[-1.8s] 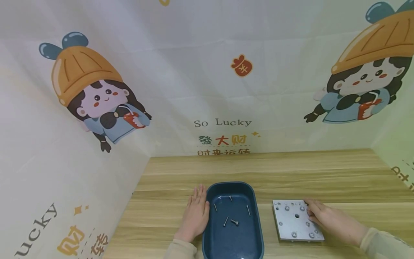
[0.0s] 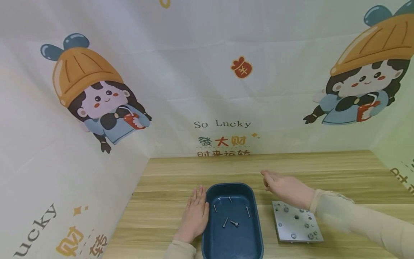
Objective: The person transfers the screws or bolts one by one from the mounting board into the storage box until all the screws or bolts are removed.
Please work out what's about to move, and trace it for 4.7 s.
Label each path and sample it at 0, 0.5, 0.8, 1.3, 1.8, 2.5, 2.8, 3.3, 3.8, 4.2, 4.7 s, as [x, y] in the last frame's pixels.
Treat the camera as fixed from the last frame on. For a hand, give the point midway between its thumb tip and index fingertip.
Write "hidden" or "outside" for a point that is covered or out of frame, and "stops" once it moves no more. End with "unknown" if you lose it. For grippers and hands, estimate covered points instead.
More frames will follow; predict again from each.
small silver screw: [265, 189] [247, 191] [236, 197] [248, 206] stops
right hand: [255, 176] [240, 182] [232, 190] [226, 195] [236, 189] [256, 196] [262, 204] [265, 209] [266, 208] [266, 206] [265, 194]

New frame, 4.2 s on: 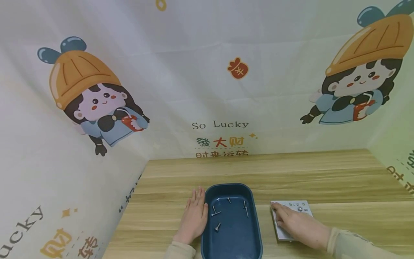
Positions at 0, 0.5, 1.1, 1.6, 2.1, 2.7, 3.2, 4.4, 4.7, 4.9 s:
small silver screw: [274, 209] [274, 206] [252, 192] [232, 199] [228, 202] [230, 214] stops
right hand: [265, 206] [263, 194] [243, 181] [230, 191] [222, 195] [221, 192] [235, 187] [286, 206] [287, 210] [287, 211]

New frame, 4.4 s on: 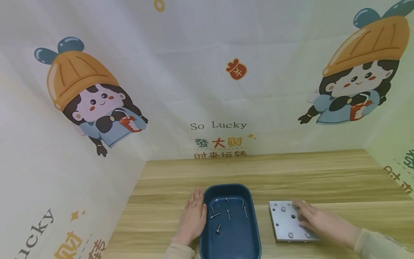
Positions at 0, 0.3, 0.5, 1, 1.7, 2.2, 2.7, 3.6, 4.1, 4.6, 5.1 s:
small silver screw: hidden [296, 205] [295, 205] [296, 204] [289, 198] [258, 178] [232, 193] [227, 219] stops
right hand: [284, 205] [285, 210] [285, 211] [285, 206] [276, 184] [250, 171] [225, 183] [220, 199] [233, 192] [264, 195] [286, 208]

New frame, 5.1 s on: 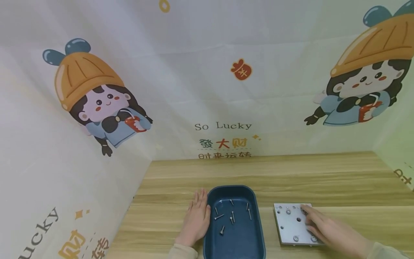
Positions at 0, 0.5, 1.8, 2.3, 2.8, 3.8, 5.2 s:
small silver screw: [310, 228] [310, 228] [307, 219] [285, 204] [255, 197] [230, 208] [223, 253]
right hand: [291, 211] [300, 223] [290, 203] [272, 190] [245, 180] [222, 196] [247, 188]

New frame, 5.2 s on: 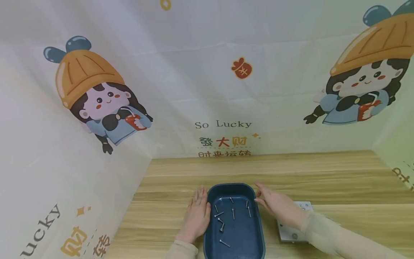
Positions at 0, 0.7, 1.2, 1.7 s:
left hand: [203, 191] [202, 187] [202, 181] unknown
right hand: [247, 186] [280, 190] [292, 187] [292, 178]

